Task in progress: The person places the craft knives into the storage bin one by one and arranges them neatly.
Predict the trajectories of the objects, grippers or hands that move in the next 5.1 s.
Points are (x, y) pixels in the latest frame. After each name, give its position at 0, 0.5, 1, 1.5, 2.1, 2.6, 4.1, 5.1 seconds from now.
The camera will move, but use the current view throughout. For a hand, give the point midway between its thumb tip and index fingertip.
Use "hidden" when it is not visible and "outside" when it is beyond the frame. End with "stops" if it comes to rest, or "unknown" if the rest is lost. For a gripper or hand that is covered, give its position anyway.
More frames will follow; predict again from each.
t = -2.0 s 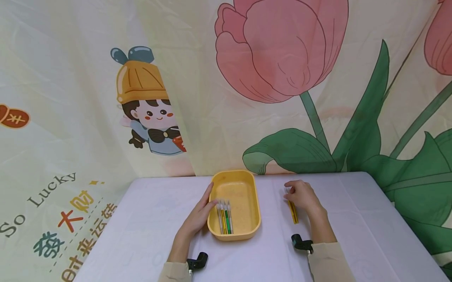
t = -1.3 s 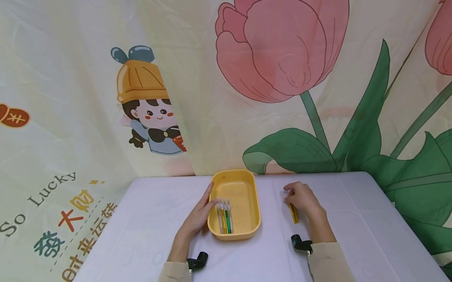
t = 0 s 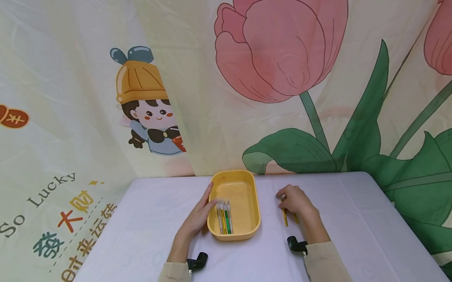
gold craft knife with clear cap: (283, 209) (284, 209) (278, 204) (275, 196) (267, 193) (261, 190) (247, 192) (240, 198)
right hand: (265, 200) (265, 199) (260, 190) (257, 186) (251, 183) (245, 180) (230, 184) (223, 190)

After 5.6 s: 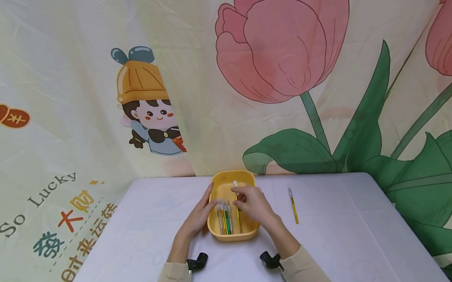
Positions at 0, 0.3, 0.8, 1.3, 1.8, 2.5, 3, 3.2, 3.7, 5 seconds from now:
gold craft knife with clear cap: (237, 203) (236, 205) (232, 210) (232, 214) (232, 215) stops
right hand: (221, 195) (219, 199) (216, 203) (216, 207) (216, 209) (216, 209) (217, 211) (217, 212) (217, 211) (228, 190)

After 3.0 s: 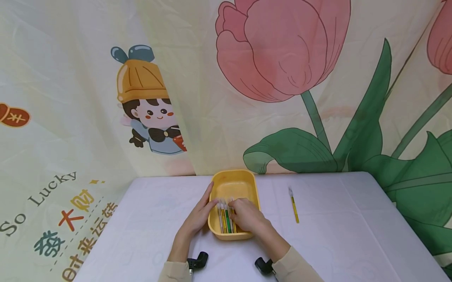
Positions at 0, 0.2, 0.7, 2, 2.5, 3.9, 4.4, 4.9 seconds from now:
right hand: (217, 210) (217, 211) (217, 210) (228, 190) (235, 185) (251, 180) (256, 180) (260, 179)

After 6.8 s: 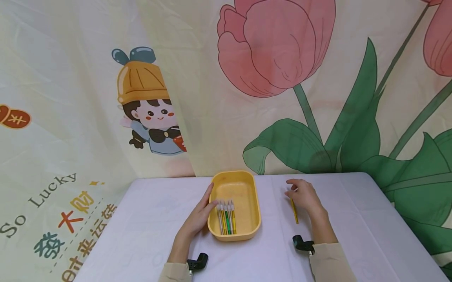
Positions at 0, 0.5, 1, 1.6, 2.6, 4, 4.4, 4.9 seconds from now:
gold craft knife with clear cap: (293, 206) (293, 206) (293, 206) (291, 204) (292, 207) (278, 198) (273, 196) (269, 195)
right hand: (273, 186) (274, 187) (274, 189) (273, 192) (273, 195) (261, 180) (256, 180) (252, 178)

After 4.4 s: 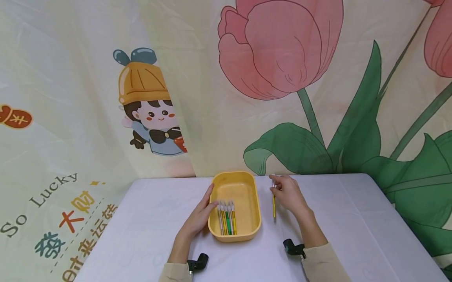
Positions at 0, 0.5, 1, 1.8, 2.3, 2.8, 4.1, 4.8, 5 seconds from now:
gold craft knife with clear cap: (274, 198) (270, 197) (266, 195) (254, 195) (246, 201) (244, 202) (239, 211) (238, 215) (238, 215)
right hand: (257, 181) (253, 180) (249, 179) (237, 182) (229, 186) (227, 188) (222, 197) (221, 202) (221, 203)

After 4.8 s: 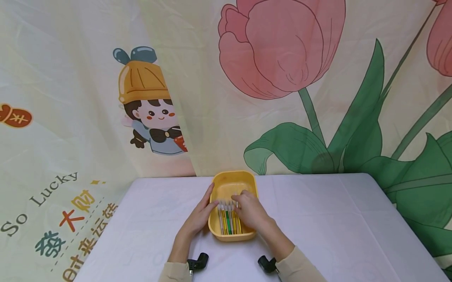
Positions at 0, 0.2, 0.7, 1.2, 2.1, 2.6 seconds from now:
right hand: (221, 202) (221, 203) (221, 205) (222, 208) (222, 212) (221, 208)

